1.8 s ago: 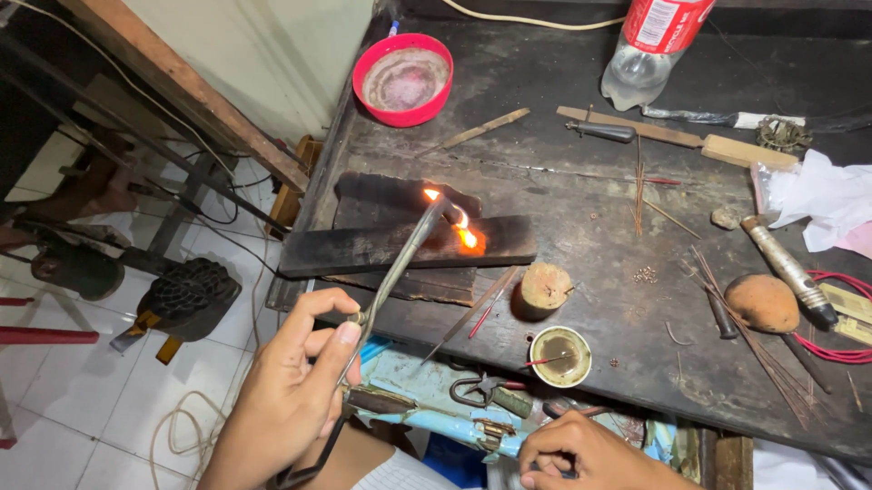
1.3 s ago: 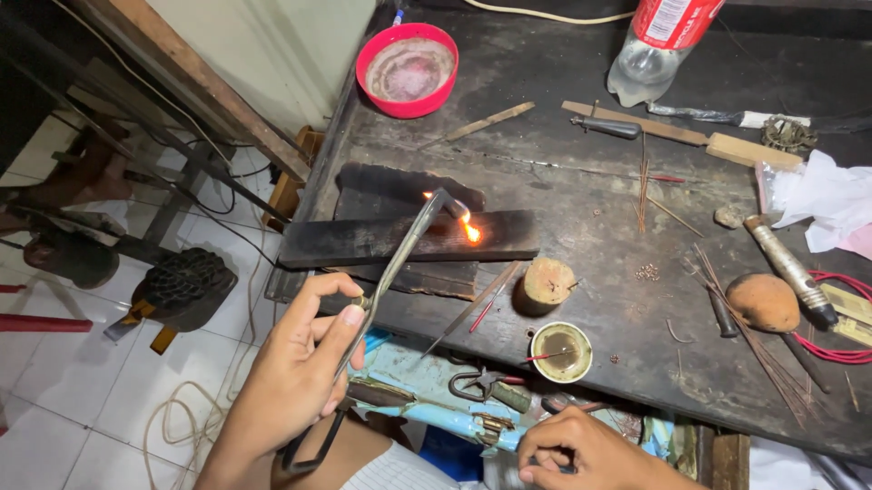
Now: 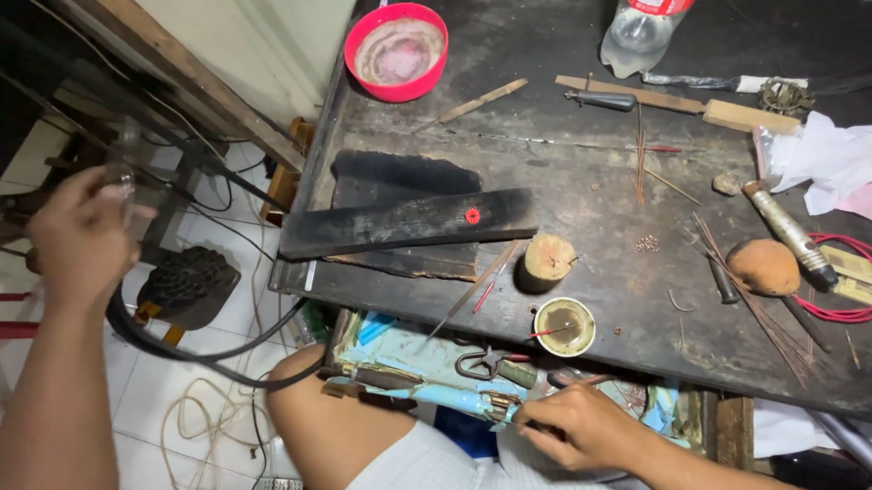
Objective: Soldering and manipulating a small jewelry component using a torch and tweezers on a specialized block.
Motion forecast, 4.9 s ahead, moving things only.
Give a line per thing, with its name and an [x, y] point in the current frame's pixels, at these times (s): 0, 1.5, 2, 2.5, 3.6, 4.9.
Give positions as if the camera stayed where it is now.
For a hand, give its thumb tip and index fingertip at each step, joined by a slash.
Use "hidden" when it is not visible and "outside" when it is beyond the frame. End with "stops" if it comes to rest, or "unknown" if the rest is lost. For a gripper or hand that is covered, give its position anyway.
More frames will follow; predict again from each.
metal tweezers: [311, 275] [307, 277] [314, 344] [422, 217] [447, 210] [374, 50]
blue-lined tool drawer: [497, 374] [504, 380] [515, 433] [534, 424] [538, 416] [538, 416]
left hand: [119, 192]/[122, 172] [317, 281]/[312, 267] [304, 365]/[301, 325] [408, 234]/[412, 227] [432, 218]/[438, 213] [358, 60]/[376, 62]
right hand: [524, 428]/[521, 433] [509, 426]/[515, 402] outside/[519, 473] [519, 480]/[518, 480] [596, 406]/[605, 423] unknown

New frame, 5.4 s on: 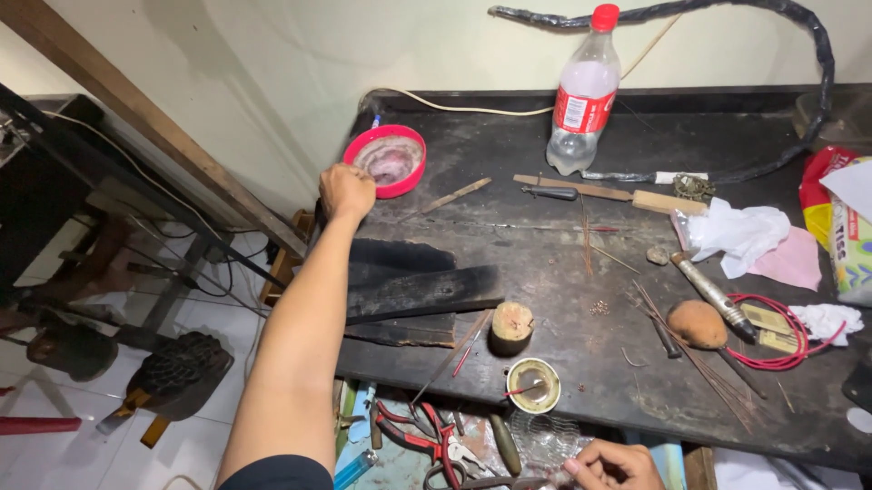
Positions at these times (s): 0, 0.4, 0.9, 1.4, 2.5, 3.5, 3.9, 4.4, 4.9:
metal tweezers: [368, 171] [364, 169] [366, 197] [446, 388] [378, 278] [422, 224] [441, 201] [430, 240] [408, 299]
small round beaded jewelry piece: hidden hidden hidden [490, 384] outside [568, 444] [582, 443] [596, 443] [604, 418]
long charred soldering block: [398, 295] [398, 295] [398, 295] [398, 295] [400, 267] [402, 254] [405, 252] [403, 286] [396, 298]
flat scorched tile: [395, 272] [395, 272] [395, 272] [395, 272] [398, 245] [405, 231] [408, 229] [398, 266] [392, 276]
left hand: [361, 180]/[370, 188] [354, 175]/[360, 174] [366, 195]/[372, 198] [436, 394]/[441, 393] [410, 310]/[366, 299] [359, 317]/[365, 324] [424, 201]/[425, 201] [409, 238]/[409, 242] [380, 313]/[385, 318]
right hand: [566, 462]/[578, 478] [565, 461]/[582, 481] [568, 463]/[582, 478] [501, 407]/[500, 378] outside [574, 453]/[566, 438] [587, 456]/[578, 437] [602, 454]/[593, 436] [608, 429]/[599, 409]

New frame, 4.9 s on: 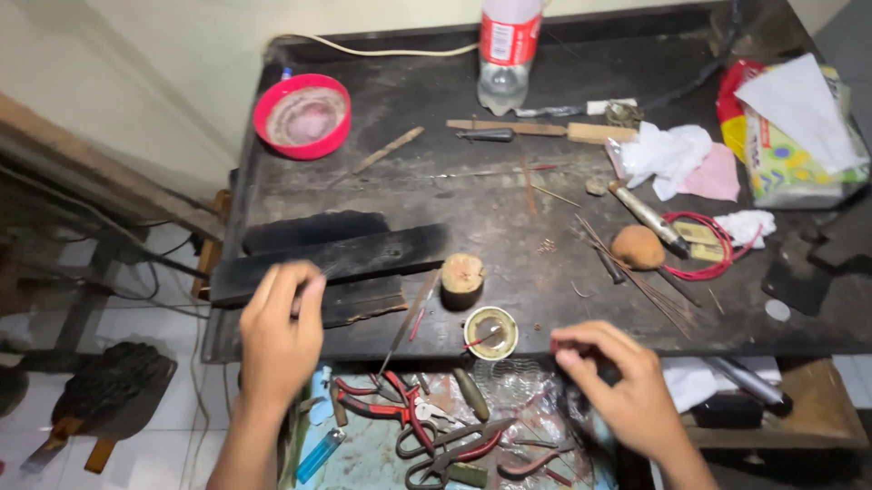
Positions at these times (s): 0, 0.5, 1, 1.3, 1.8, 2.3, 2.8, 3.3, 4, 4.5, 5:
metal tweezers: [346, 263] [330, 337] stops
small round beaded jewelry piece: [557, 347] [549, 309] stops
left hand: [313, 282]/[320, 286] [317, 348]/[308, 332] [476, 363]/[467, 343] [466, 354]/[468, 345] [465, 340]/[465, 339] [466, 342]/[466, 342] [466, 346]/[468, 345] [465, 346]/[465, 346] [467, 346]/[465, 346] [467, 347]/[467, 347] [472, 352]/[470, 354]
right hand: [562, 357]/[552, 340] [553, 317]/[547, 301] [537, 334]/[537, 319] [535, 335]/[538, 319] [538, 339]/[540, 322] [535, 344]/[535, 329] [534, 347]/[533, 332] stops

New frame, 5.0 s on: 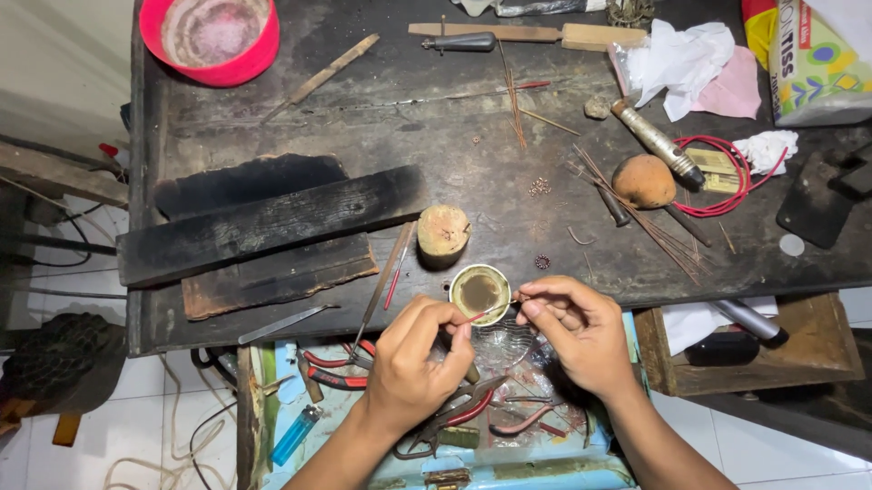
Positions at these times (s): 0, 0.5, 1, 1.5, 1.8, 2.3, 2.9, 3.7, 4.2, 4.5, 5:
thin red-handled applicator: [481, 316] [481, 315] [481, 315] [481, 315] [480, 317] [481, 316] [474, 312] [465, 305] [475, 317] stops

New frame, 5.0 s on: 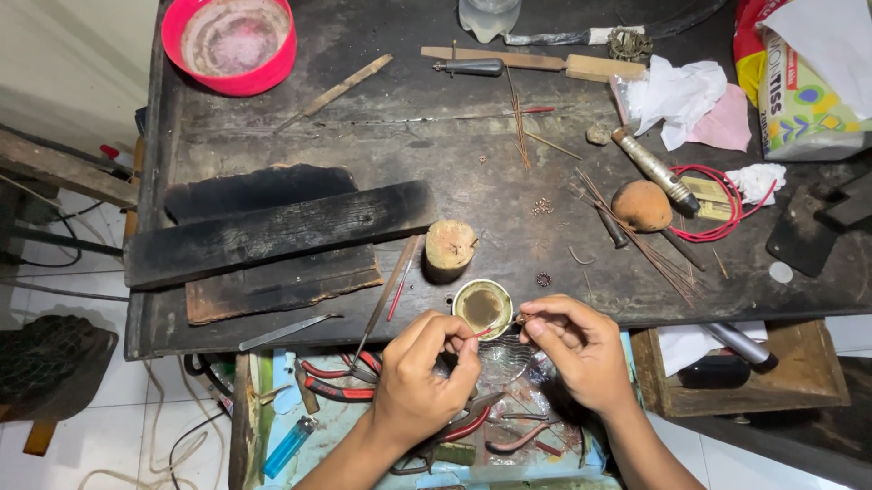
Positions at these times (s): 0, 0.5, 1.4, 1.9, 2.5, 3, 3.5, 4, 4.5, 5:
tiny copper jewelry component: [522, 317] [524, 319] [524, 317] [525, 316] [525, 314] [524, 315] [523, 317] [524, 318] [525, 320] [536, 331]
thin red-handled applicator: [486, 331] [486, 331] [465, 318] [467, 319] [478, 329] [487, 331] [489, 332] [488, 333] [486, 333] [472, 327]
left hand: [469, 340]/[467, 340] [469, 337]/[467, 340] [450, 328]/[448, 332] [454, 329]/[454, 331] [462, 334]/[460, 339] [470, 340]/[468, 342] [472, 339]/[470, 340] [472, 340]/[470, 340] [468, 340]/[466, 343] [454, 335]/[452, 340]
right hand: [529, 327]/[522, 313] [531, 327]/[521, 313] [532, 327]/[525, 308] [529, 325]/[526, 310] [532, 324]/[526, 312] [533, 322]/[526, 312] [532, 324]/[525, 314] [533, 324]/[524, 314] [537, 322]/[525, 316] [543, 336]/[539, 330]

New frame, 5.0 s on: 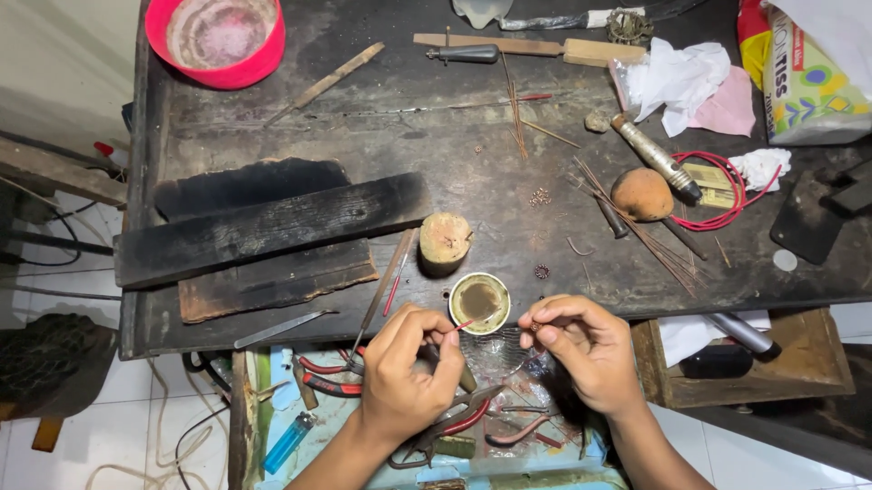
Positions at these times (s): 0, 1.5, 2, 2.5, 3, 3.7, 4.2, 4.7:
tiny copper jewelry component: [533, 325] [527, 330] [527, 330] [528, 331] [533, 334] [489, 320] hidden hidden
thin red-handled applicator: [466, 324] [485, 343] [486, 344] [477, 344] [462, 314] stops
blue-lined tool drawer: [441, 414] [441, 414] [441, 414] [441, 414] [441, 414] [418, 425] [413, 397] [409, 373]
left hand: [449, 332]/[447, 336] [468, 347]/[465, 357] [469, 349]/[466, 356] [458, 348]/[455, 352] [446, 325]/[444, 329] [427, 434]/[418, 408] unknown
right hand: [540, 331]/[536, 324] [537, 336]/[534, 327] [537, 335]/[534, 327] [538, 336]/[535, 330] [543, 339]/[541, 333] [503, 329]/[496, 319] [349, 213]/[358, 211] [340, 211]/[353, 210]

